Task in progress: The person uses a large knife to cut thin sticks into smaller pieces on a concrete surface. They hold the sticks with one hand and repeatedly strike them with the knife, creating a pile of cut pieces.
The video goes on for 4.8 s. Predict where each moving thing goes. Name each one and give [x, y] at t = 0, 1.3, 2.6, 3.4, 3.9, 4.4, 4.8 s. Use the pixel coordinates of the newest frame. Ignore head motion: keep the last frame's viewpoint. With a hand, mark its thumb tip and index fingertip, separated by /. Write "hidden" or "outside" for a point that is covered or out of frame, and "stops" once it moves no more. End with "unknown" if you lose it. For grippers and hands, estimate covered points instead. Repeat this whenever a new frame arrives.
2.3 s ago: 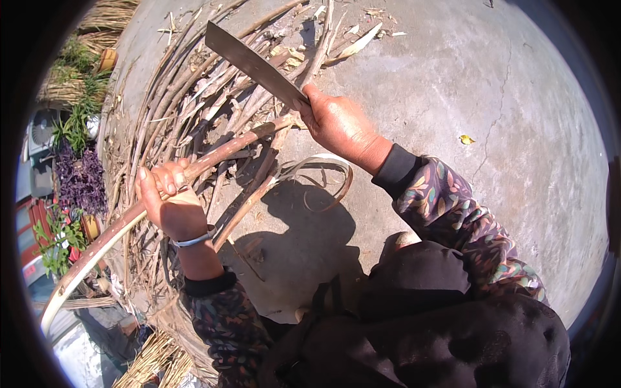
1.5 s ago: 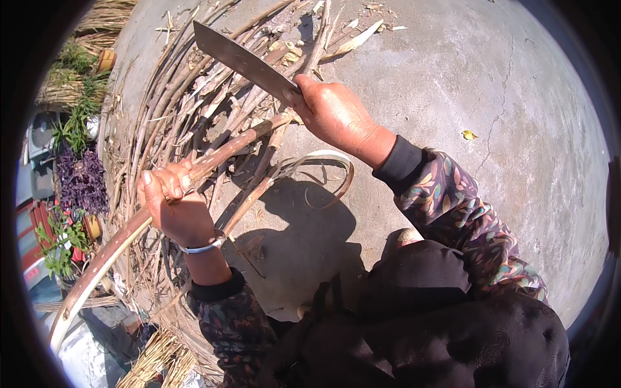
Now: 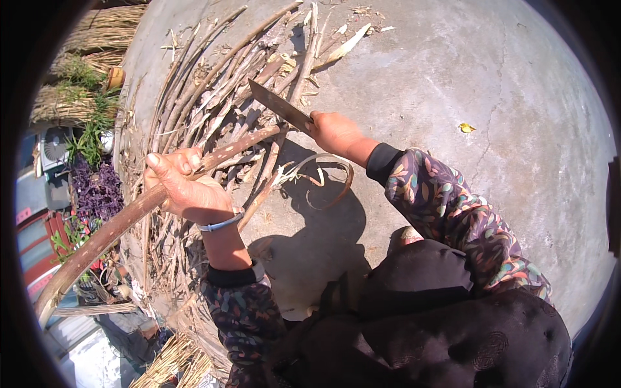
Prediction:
large cleaver: [281, 107] [245, 76] [328, 77] [327, 95] [326, 108] [332, 120] [333, 122]
long curved branch: [160, 192] [170, 217] [218, 189] [219, 212] [216, 217] stops
left hand: [147, 159]/[169, 168] [146, 203]/[164, 202] [210, 162]/[226, 183] [207, 190]/[224, 203] [205, 194]/[223, 205] [209, 183]/[234, 193] [206, 185]/[228, 195]
right hand: [303, 124]/[314, 124] [290, 118]/[297, 113] [369, 135]/[378, 133] [358, 140]/[366, 139] [355, 150]/[362, 149] stops

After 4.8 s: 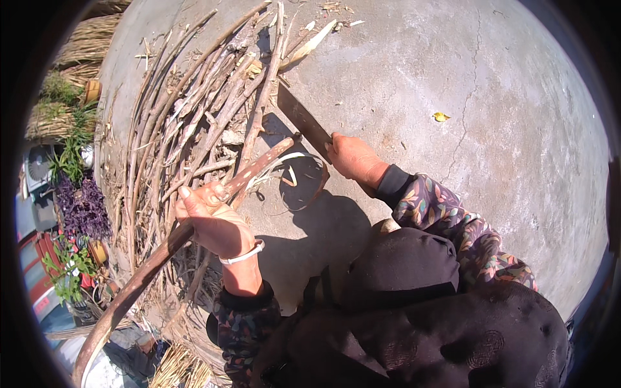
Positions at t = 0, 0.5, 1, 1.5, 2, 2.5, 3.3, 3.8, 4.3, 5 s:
large cleaver: [304, 120] [307, 125] [331, 142] [337, 149] [337, 149] [337, 149] [337, 149] [339, 169] [349, 207] [417, 186]
long curved branch: [189, 228] [185, 243] [137, 243] [174, 253] [172, 264] [180, 263] [264, 239] [372, 192] [387, 192] [367, 160]
short thick stick: hidden hidden hidden hidden hidden [223, 67] [416, 131] stops
left hand: [179, 196]/[202, 203] [189, 195]/[209, 207] [131, 205]/[149, 213] [173, 208]/[186, 224] [166, 232]/[183, 242] [172, 227]/[187, 236] [224, 219]/[250, 226] [377, 155]/[360, 177] [409, 160]/[372, 169] [381, 105]/[364, 139]
right hand: [326, 146]/[335, 145] [331, 150]/[339, 152] [356, 160]/[369, 161] [265, 86]/[261, 83] [238, 84]/[232, 81] [256, 65]/[246, 62] [394, 174]/[397, 157] [368, 205]/[368, 189] [379, 229]/[367, 225] [432, 227]/[430, 227]

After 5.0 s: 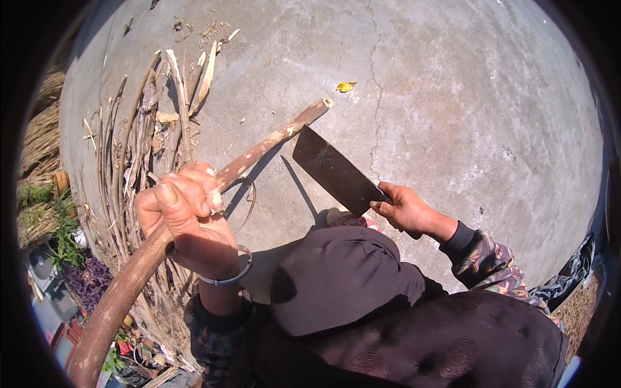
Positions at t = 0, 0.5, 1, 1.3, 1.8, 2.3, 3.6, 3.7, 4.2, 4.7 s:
large cleaver: [336, 173] [339, 167] [292, 127] [275, 89] [277, 106] [282, 116] [282, 69] [272, 104] [277, 96] [290, 94]
long curved branch: [175, 228] [183, 236] [201, 257] [193, 251] [182, 249] [182, 248] [204, 251] [206, 255] [195, 258] [202, 253]
left hand: [155, 190]/[179, 204] [159, 209]/[182, 216] [179, 241]/[203, 246] [167, 247]/[190, 244] [153, 239]/[180, 243] [152, 235]/[184, 239] [189, 252]/[206, 255] [199, 254]/[212, 253] [179, 248]/[197, 244] [189, 266]/[206, 256]
right hand: [372, 205]/[374, 204] [380, 204]/[379, 196] [333, 171]/[335, 161] [328, 167]/[332, 155] [318, 165]/[322, 154] [319, 161]/[321, 149] [323, 142]/[329, 132] [314, 156]/[318, 145] [313, 140]/[317, 131] [319, 134]/[325, 128]

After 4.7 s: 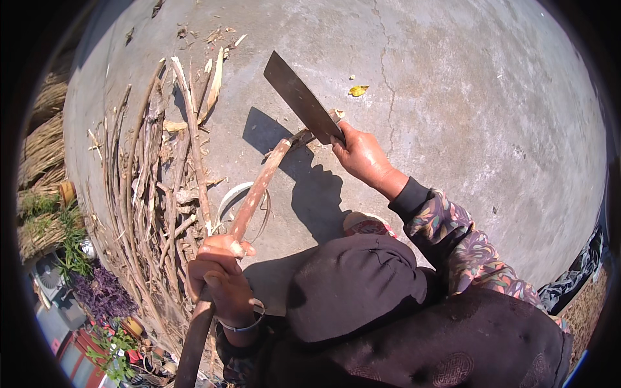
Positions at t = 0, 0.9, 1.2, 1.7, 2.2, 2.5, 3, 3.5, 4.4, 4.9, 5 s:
large cleaver: [303, 100] [301, 117] [310, 105] [314, 108] [311, 100] [307, 105] [308, 103] [307, 111] [270, 141] [275, 123] [274, 122]
long curved branch: [221, 267] [246, 252] [225, 252] [229, 264] [227, 262] [211, 263] [207, 264] [220, 278] [218, 285] [212, 283] [211, 282]
left hand: [208, 281]/[225, 269] [267, 241]/[263, 248] [234, 272]/[235, 269] [232, 279]/[237, 279] [231, 274]/[233, 274] [203, 266]/[214, 271] [198, 266]/[210, 271] [226, 282]/[235, 278] [211, 274]/[226, 278] [200, 270]/[217, 276] [197, 276]/[214, 281]
right hand: [334, 140]/[339, 133] [340, 157]/[344, 147] [344, 151]/[349, 140] [347, 151]/[353, 143] [343, 144]/[348, 135] [344, 147]/[350, 139] [343, 146]/[349, 138] [343, 157]/[348, 146] [311, 175]/[315, 165] [310, 160]/[313, 149] [312, 159]/[316, 150]

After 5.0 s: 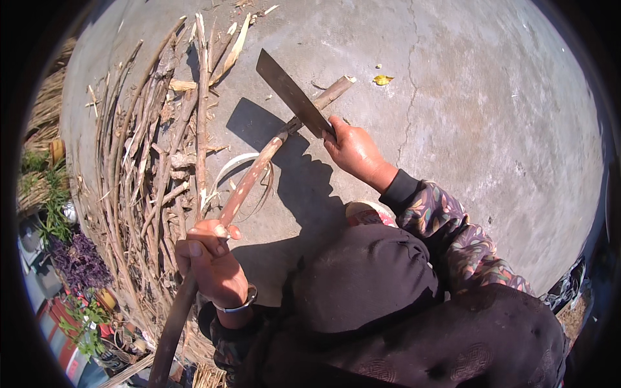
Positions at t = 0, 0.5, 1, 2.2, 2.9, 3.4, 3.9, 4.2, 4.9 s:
large cleaver: [293, 94] [298, 91] [294, 90] [249, 56] [266, 86] [247, 71] [237, 56] [259, 92] [269, 105]
long curved branch: [206, 254] [207, 242] [191, 241] [194, 252] [196, 255] [196, 256] [197, 256] [198, 258] [194, 263]
left hand: [190, 245]/[208, 253] [193, 232]/[211, 240] [174, 230]/[193, 233] [179, 232]/[199, 239] [183, 231]/[205, 237] [185, 225]/[205, 231] [187, 226]/[208, 232] stops
right hand: [326, 138]/[331, 130] [327, 132]/[333, 127] [324, 132]/[330, 126] [305, 132]/[312, 121] [308, 125]/[311, 114] [305, 127]/[309, 118] [303, 124]/[310, 117] [305, 126]/[309, 121] [311, 136]/[315, 131]

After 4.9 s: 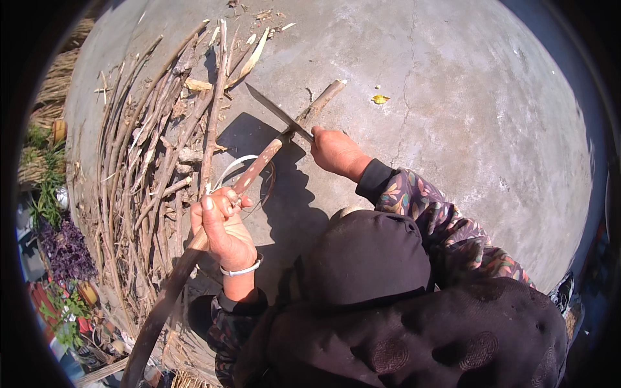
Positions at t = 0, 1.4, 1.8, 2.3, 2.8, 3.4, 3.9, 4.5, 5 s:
large cleaver: [279, 113] [284, 110] [282, 111] [285, 109] [286, 109] [288, 110] [289, 110] [285, 97] [277, 83]
long curved branch: [201, 241] [230, 245] [222, 242] [204, 234] [207, 233] [222, 236] [222, 234] [226, 235] [212, 230]
left hand: [203, 201]/[220, 212] [244, 217]/[247, 226] [233, 217]/[239, 224] [210, 208]/[212, 199] [194, 221]/[211, 219] [246, 213]/[240, 222] [246, 210]/[238, 221] [245, 217]/[239, 226] [224, 213]/[224, 224]
right hand: [314, 144]/[318, 140] [315, 135]/[321, 131] [317, 135]/[319, 133] [316, 138]/[322, 134] [320, 140]/[323, 136] [318, 139]/[324, 138] [318, 141]/[324, 137] [318, 132]/[324, 125] [314, 129]/[320, 124]

